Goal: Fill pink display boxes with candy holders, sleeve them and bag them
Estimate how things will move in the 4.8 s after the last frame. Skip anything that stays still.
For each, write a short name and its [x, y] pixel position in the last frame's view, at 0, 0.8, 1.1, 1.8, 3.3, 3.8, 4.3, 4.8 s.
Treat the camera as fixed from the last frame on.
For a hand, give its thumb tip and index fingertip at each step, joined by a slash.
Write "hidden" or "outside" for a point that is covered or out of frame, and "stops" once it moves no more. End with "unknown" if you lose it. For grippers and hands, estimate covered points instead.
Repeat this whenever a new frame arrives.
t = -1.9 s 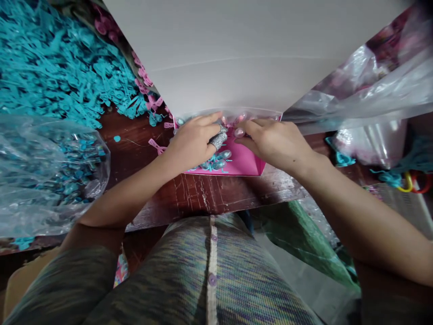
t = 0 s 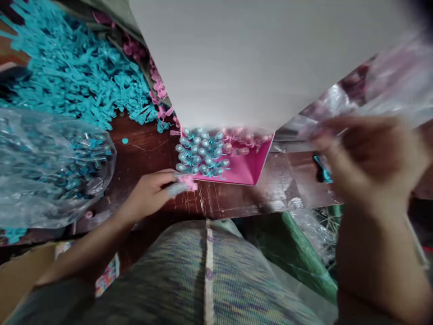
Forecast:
pink candy holder with clear tube: [188, 183] [240, 192] [240, 184] [235, 161] [261, 150] [253, 144] hidden hidden
left hand: [188, 185]/[193, 186] [227, 187]/[233, 188] [221, 181]/[223, 184] [243, 181]/[240, 168] [231, 142]/[239, 143] [238, 144]/[250, 145] [167, 112]/[158, 104] [154, 127]/[147, 117]
right hand: [274, 168]/[261, 152] [255, 199]/[247, 189] [271, 175]/[261, 184] [330, 122]/[338, 93] [255, 156]/[260, 152] [258, 147]/[260, 152] unknown

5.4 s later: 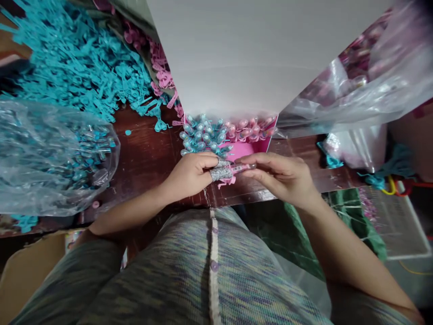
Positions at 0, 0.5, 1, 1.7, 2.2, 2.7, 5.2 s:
pink candy holder with clear tube: [233, 171] [246, 165] [229, 153] [246, 171] [245, 190] [284, 154] hidden
left hand: [227, 172]/[227, 177] [223, 160]/[228, 168] [233, 166]/[227, 163] [235, 179]/[225, 183] [247, 201]/[242, 202] [241, 161]/[248, 166] [189, 156]/[191, 158]
right hand: [243, 175]/[240, 165] [255, 159]/[251, 162] unknown

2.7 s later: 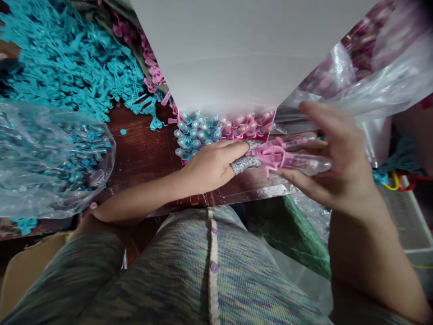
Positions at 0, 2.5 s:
left hand: [236, 159]/[244, 164] [182, 156]/[185, 157]
right hand: [276, 176]/[292, 122] [261, 158]/[257, 139]

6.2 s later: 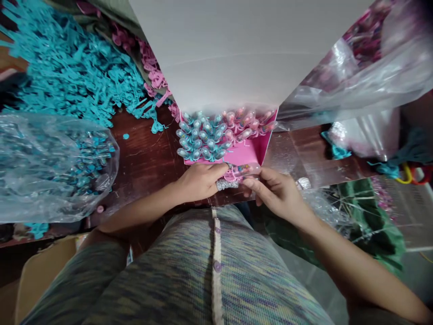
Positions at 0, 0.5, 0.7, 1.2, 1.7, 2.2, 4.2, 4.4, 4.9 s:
pink candy holder with clear tube: [238, 172] [241, 169] [242, 174] [241, 174] [241, 175] [275, 137] hidden hidden hidden
clear candy tube with pink cap: [249, 182] [250, 181] [251, 186] [250, 185] [265, 194] [287, 137] hidden hidden hidden
left hand: [228, 178]/[223, 179] [235, 180]/[225, 182] [233, 183]/[223, 185] [233, 185]/[238, 178] [239, 193]/[239, 194] [244, 137]/[246, 141] [151, 123]/[176, 108] [150, 107]/[156, 92] [172, 85]/[169, 83]
right hand: [244, 183]/[240, 180] [254, 189]/[249, 174] [255, 193]/[250, 179] [258, 195]/[248, 183] [262, 207]/[269, 170] [274, 144]/[283, 139] [223, 128]/[228, 109] [243, 123]/[242, 103] unknown

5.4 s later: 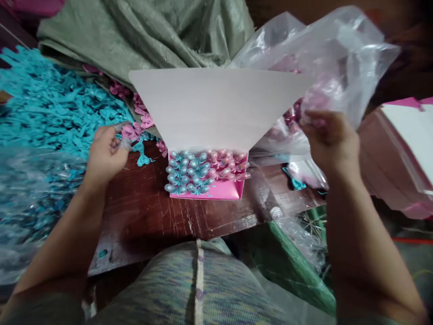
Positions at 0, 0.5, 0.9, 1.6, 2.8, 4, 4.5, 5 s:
pink candy holder with clear tube: hidden [212, 212] [222, 215] [215, 199] [203, 202] [209, 223] [217, 227] [241, 194]
right hand: [298, 129]/[302, 114] [226, 216]/[213, 208] [227, 219]/[222, 213] [286, 121]/[298, 127] [205, 238]/[200, 237] [221, 238]/[215, 230] [219, 244]/[217, 214] [236, 204]/[235, 196]

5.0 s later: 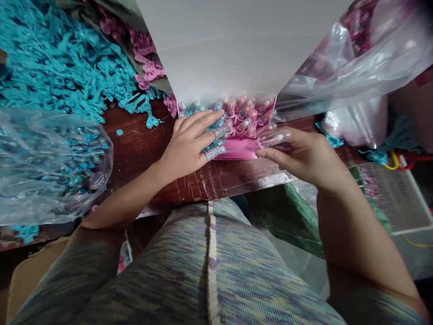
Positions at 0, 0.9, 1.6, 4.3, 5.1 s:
pink candy holder with clear tube: [264, 142] [243, 175] [240, 138] hidden hidden
pink candy holder with clear tube: hidden hidden hidden [193, 182] [227, 177]
clear candy tube with pink cap: hidden hidden hidden [276, 152] [238, 175]
left hand: [225, 151]/[221, 147] [229, 178]/[232, 182] [209, 145]/[216, 145] [190, 183]/[192, 186] [217, 178]/[223, 178]
right hand: [257, 154]/[257, 146] [246, 186]/[244, 164] [242, 142]/[239, 138] [248, 173]/[240, 166] [241, 171]/[243, 188]

